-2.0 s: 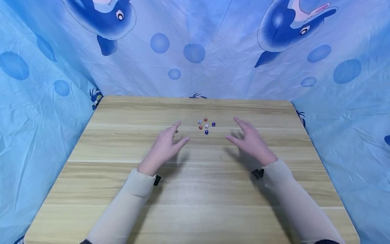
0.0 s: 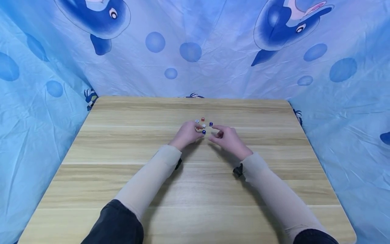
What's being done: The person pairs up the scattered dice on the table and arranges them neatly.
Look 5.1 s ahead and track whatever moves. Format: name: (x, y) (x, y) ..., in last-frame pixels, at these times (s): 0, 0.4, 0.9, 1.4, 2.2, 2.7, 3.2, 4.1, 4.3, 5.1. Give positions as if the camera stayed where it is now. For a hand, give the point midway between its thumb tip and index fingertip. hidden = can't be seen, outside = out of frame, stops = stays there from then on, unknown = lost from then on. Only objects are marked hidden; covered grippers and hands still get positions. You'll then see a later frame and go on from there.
small blue die: (204, 132) (204, 131) (205, 132) (205, 134) (201, 142) stops
left hand: (200, 132) (201, 134) (201, 134) (201, 136) (198, 145) stops
right hand: (207, 133) (207, 134) (208, 134) (207, 134) (199, 143) (197, 144) (198, 144) (198, 144) (198, 144) (209, 127)

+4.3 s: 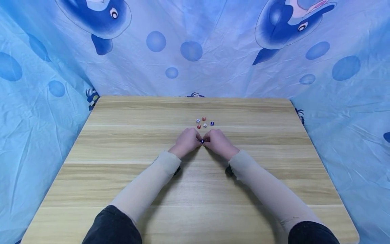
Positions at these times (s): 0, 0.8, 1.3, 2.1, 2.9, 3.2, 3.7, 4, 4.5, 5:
small blue die: (212, 123) (212, 123) (212, 123) (212, 123) (212, 125) (211, 129) (208, 137) (207, 139) stops
right hand: (199, 144) (210, 127) (211, 123) (207, 125) (208, 127) (206, 131) (203, 140) (202, 142) stops

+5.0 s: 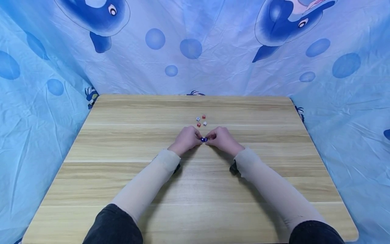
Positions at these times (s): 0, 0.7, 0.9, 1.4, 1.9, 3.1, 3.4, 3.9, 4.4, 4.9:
small red die: (199, 125) (199, 125) (199, 125) (199, 125) (199, 124) (200, 128) (201, 131) (201, 132) stops
left hand: (199, 143) (199, 142) (199, 142) (192, 130) (196, 126) (198, 131) (198, 135) stops

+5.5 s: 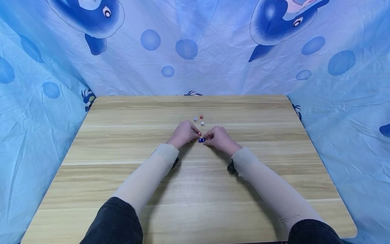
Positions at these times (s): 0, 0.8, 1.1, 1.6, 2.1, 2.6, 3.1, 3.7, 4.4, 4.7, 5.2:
small red die: (201, 117) (201, 117) (201, 117) (201, 117) (201, 116) (203, 118) (207, 122) (204, 132) stops
right hand: (199, 142) (205, 124) (202, 119) (198, 118) (197, 118) (200, 119) (203, 125) (200, 134) stops

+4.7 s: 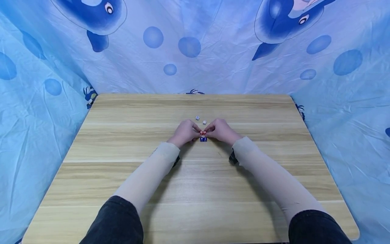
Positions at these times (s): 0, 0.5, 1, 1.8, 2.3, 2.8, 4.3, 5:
small white die: (197, 118) (197, 118) (197, 118) (197, 118) (198, 119) (198, 120) (200, 126) (201, 125)
left hand: (198, 135) (198, 135) (193, 129) (195, 119) (196, 120) (196, 122) (197, 129) (197, 129)
right hand: (201, 135) (201, 135) (201, 135) (201, 135) (201, 135) (201, 135) (202, 134) (201, 123)

